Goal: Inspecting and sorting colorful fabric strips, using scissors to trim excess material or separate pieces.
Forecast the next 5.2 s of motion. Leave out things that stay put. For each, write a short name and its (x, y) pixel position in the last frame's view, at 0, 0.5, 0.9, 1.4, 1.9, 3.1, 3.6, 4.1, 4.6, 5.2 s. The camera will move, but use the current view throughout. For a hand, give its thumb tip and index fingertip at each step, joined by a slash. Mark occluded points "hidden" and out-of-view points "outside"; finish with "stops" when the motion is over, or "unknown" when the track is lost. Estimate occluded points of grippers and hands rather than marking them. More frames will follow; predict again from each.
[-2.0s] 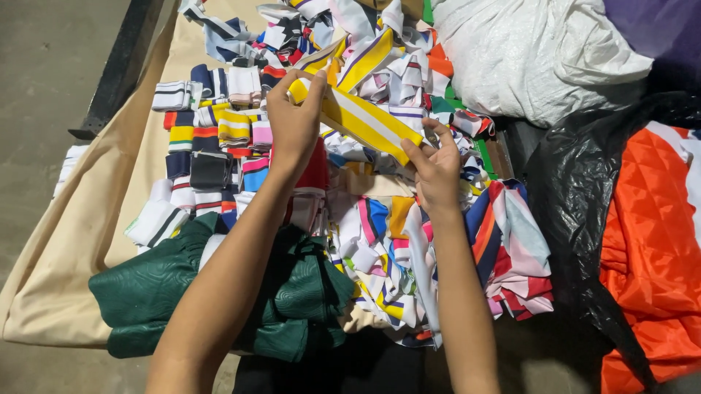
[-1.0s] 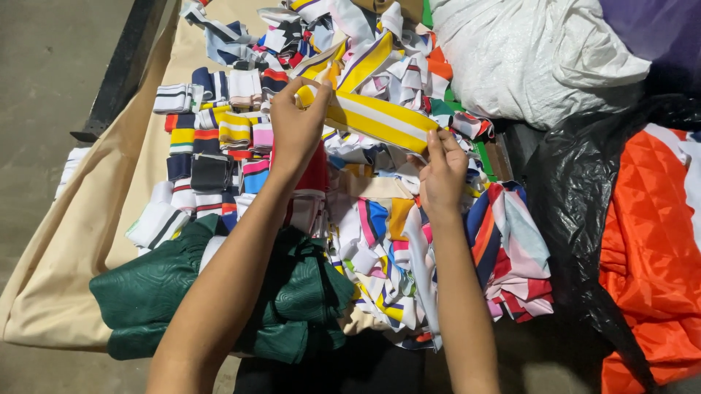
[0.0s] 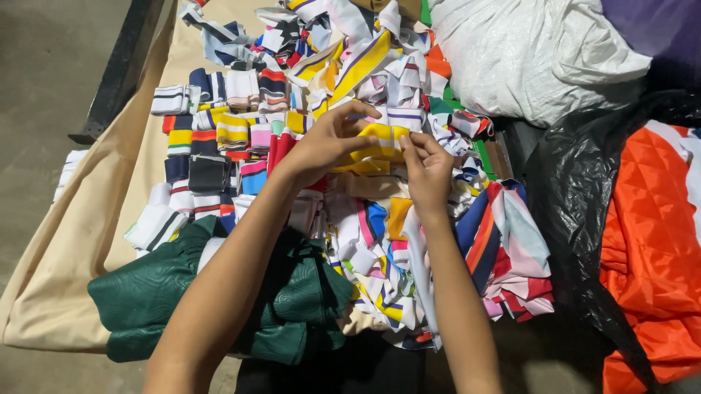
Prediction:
yellow and white striped fabric strip: (378, 147) (376, 152) (375, 153) (378, 155) (411, 150) (388, 145) (386, 146) (380, 138) (389, 131) (390, 133)
left hand: (377, 141)/(383, 114) (383, 149)/(383, 132) (386, 150)/(383, 140) (390, 155)/(386, 144) (380, 160)/(370, 149) (377, 136)/(374, 132) (383, 137)/(381, 142) (374, 119)/(374, 124) (368, 107)/(368, 111) (368, 112)/(368, 114)
right hand: (402, 136)/(399, 135) (397, 141)/(393, 144) (395, 143)/(386, 142) (397, 142)/(391, 143) (466, 132)/(458, 125) (411, 135)/(413, 128) (383, 141)/(390, 141) (407, 140)/(407, 128) (410, 131)/(403, 137) (412, 130)/(408, 140)

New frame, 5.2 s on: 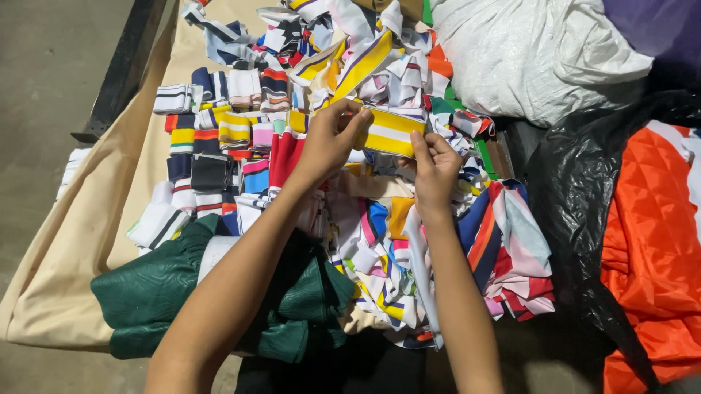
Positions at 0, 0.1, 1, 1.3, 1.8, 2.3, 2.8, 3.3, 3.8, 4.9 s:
yellow and white striped fabric strip: (390, 132) (389, 132) (384, 143) (386, 139) (388, 148) (393, 146) (400, 134) (397, 138) (346, 141) (211, 202)
left hand: (368, 111)/(369, 113) (369, 111)/(369, 110) (365, 129)/(358, 124) (370, 121)/(364, 120) (387, 137)/(379, 135) (388, 127)/(386, 147) (394, 140)/(389, 128) (390, 134)/(388, 117) (428, 189)/(418, 186) (421, 167)/(422, 172)
right hand: (413, 130)/(408, 139) (414, 129)/(410, 137) (403, 143)/(405, 139) (407, 138)/(409, 135) (391, 143)/(398, 138) (396, 139)/(401, 137) (411, 132)/(410, 130) (401, 136)/(406, 131) (358, 136)/(361, 121) (212, 191)/(206, 184)

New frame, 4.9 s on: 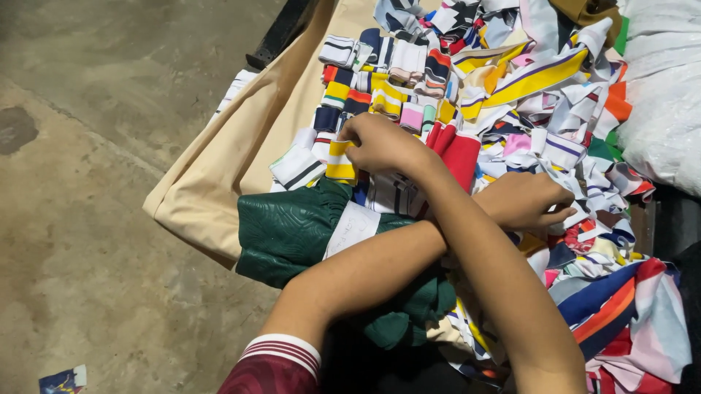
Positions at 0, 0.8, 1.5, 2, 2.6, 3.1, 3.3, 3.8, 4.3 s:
yellow and white striped fabric strip: (342, 161) (340, 166) (340, 164) (360, 159) stops
pink and white fabric strip: (517, 147) (517, 147) (517, 147) (517, 147) (517, 147) (517, 147) (517, 147) (521, 147) (566, 160)
left hand: (569, 208)/(561, 212) (567, 216)/(557, 215) (567, 218)/(557, 216) (531, 212)/(531, 188) (528, 211)/(550, 176) (563, 182)/(568, 168) (529, 209)/(533, 189) (533, 202)/(533, 183) (557, 178)/(550, 173)
right hand: (350, 152)/(343, 142) (342, 174)/(341, 156) (345, 165)/(349, 161) (607, 135)/(593, 141) (565, 183)/(566, 178) (604, 181)/(594, 175) (621, 174)/(600, 165) (542, 154)/(544, 145) (598, 157)/(596, 152)

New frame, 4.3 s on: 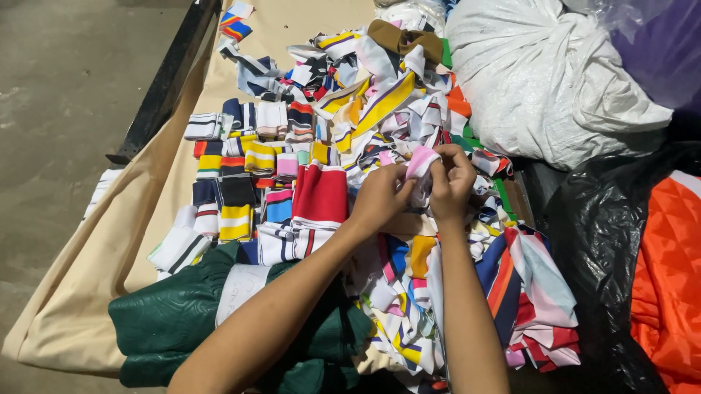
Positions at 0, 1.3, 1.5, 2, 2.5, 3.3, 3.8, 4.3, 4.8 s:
pink and white fabric strip: (419, 165) (409, 165) (402, 158) (404, 152) (394, 164) (445, 163) (415, 197) (397, 162) (419, 173)
left hand: (416, 183)/(412, 180) (406, 168)/(415, 150) (401, 157)/(407, 144) (390, 148)/(409, 135) (381, 133)/(393, 142) (426, 189)/(414, 191) (411, 170)/(410, 177) (394, 158)/(375, 116) (421, 180)/(404, 157)
right hand: (436, 157)/(433, 153) (428, 163)/(418, 147) (412, 170)/(409, 172) (428, 163)/(405, 157) (420, 167)/(414, 154) (464, 162)/(459, 154) (438, 153)/(430, 168) (434, 153)/(420, 152) (430, 152)/(430, 157)

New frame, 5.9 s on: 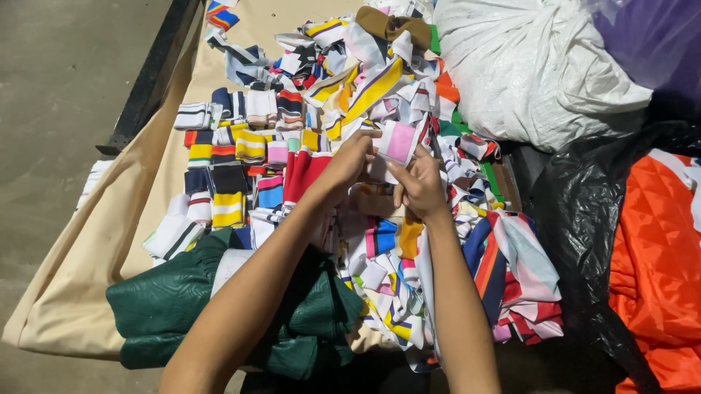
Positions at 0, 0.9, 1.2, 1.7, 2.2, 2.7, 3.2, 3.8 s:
pink and white fabric strip: (395, 147) (389, 143) (398, 148) (421, 148) (384, 130) (398, 134) (398, 126) (392, 129)
left hand: (374, 149)/(384, 137) (375, 162)/(373, 133) (377, 161)/(387, 123) (383, 148)/(395, 157) (327, 117)/(331, 99) (336, 123)/(317, 99) (328, 101)/(327, 108) (325, 97)/(327, 104)
right hand: (388, 162)/(391, 140) (396, 158)/(400, 139) (421, 133)/(398, 142) (451, 133)/(453, 115) (450, 137)/(437, 141) (467, 135)/(467, 140) (473, 141)/(477, 141) (467, 137)/(468, 140)

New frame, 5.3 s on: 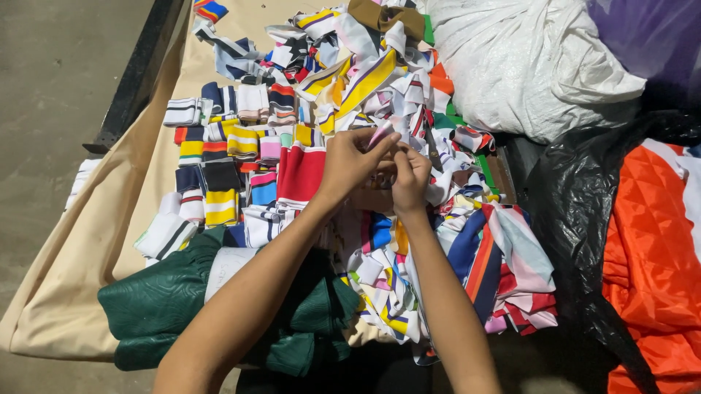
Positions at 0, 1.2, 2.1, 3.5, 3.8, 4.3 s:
pink and white fabric strip: (382, 137) (384, 127) (382, 137) (379, 158) (379, 153) (386, 146)
left hand: (397, 135)/(389, 135) (352, 112)/(355, 111) (367, 122)/(373, 124) (365, 171)/(367, 159) (361, 170)/(366, 158) (384, 151)/(374, 145)
right hand: (392, 146)/(377, 153) (414, 133)/(416, 132) (403, 137)/(408, 125) (391, 158)/(390, 154) (393, 157)/(394, 153) (395, 145)/(403, 141)

